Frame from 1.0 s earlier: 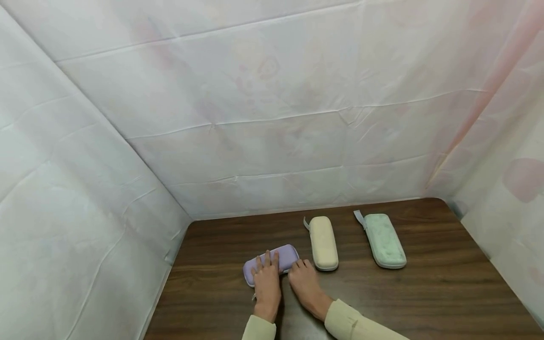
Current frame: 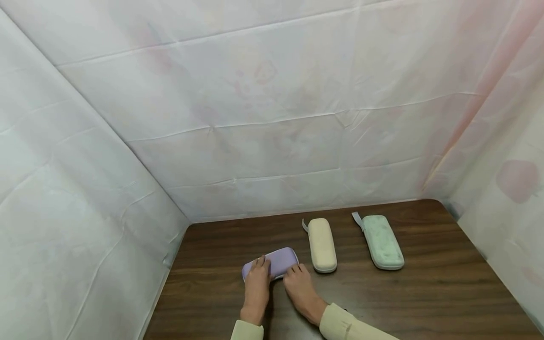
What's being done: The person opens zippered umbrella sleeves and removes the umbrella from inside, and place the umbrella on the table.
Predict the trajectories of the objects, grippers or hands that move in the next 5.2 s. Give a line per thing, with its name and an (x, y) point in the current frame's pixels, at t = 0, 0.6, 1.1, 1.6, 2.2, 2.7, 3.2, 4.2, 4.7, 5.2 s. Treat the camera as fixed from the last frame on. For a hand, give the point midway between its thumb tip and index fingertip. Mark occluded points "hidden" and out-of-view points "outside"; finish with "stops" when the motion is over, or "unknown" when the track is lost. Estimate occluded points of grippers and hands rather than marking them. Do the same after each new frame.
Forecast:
right hand: (287, 281) (281, 283) (276, 285) (271, 288) (267, 288) (271, 288) (277, 268) (277, 273) (278, 275) (280, 277)

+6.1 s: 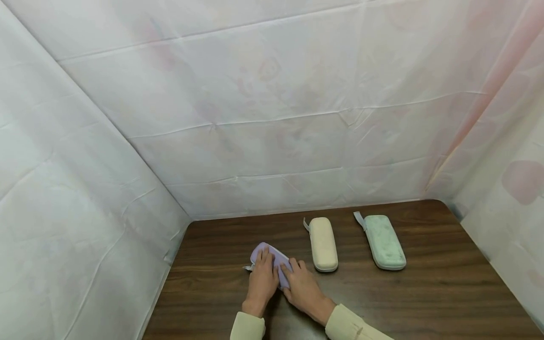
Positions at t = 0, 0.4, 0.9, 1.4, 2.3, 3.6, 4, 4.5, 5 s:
left hand: (274, 265) (275, 263) (277, 262) (277, 260) (280, 257) (282, 259) (280, 266) (284, 279) (280, 279)
right hand: (280, 278) (280, 278) (280, 280) (280, 281) (278, 288) (282, 291) (290, 284) stops

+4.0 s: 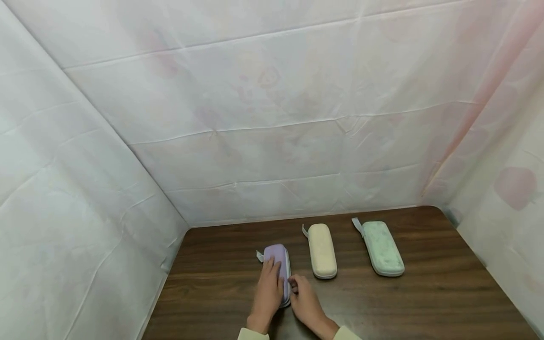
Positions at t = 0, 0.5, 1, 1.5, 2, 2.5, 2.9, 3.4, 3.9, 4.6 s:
left hand: (279, 273) (283, 286) (279, 285) (275, 281) (269, 277) (261, 276) (255, 277) (251, 281) stops
right hand: (289, 290) (290, 287) (290, 289) (291, 290) (292, 285) (292, 281) (281, 276) (274, 280) stops

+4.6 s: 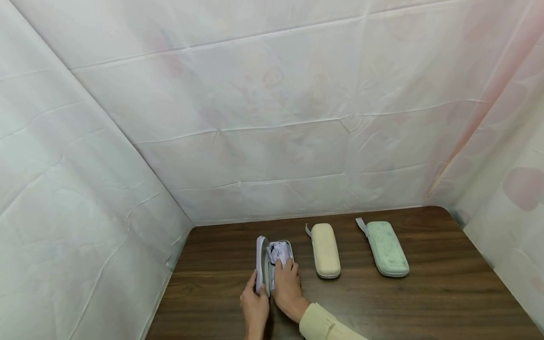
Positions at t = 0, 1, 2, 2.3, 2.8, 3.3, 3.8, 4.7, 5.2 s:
purple zippered umbrella case: (272, 269) (273, 268) (272, 267) (272, 267) (270, 267) (259, 265) (252, 259) (247, 255) (246, 254)
folded lavender umbrella: (281, 267) (281, 266) (278, 265) (281, 259) (289, 250) (290, 251) (286, 258) (282, 253) (282, 252)
left hand: (257, 281) (260, 281) (260, 280) (255, 281) (248, 281) (236, 280) (229, 273) (223, 266) (226, 266)
right hand: (275, 278) (277, 273) (277, 267) (281, 263) (290, 254) (290, 255) (285, 262) (277, 259) (278, 259)

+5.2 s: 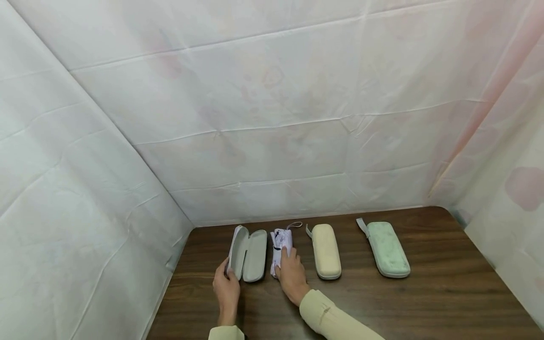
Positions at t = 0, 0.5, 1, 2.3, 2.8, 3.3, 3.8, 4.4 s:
cream zippered umbrella case: (326, 251) (326, 251) (326, 251) (326, 252) (325, 252) (325, 257) (325, 260) (326, 263)
left hand: (226, 267) (245, 270) (283, 268) (334, 272) (334, 274) (330, 277) (329, 281) (330, 282)
right hand: (278, 259) (285, 255) (302, 245) (333, 239) (336, 238) stops

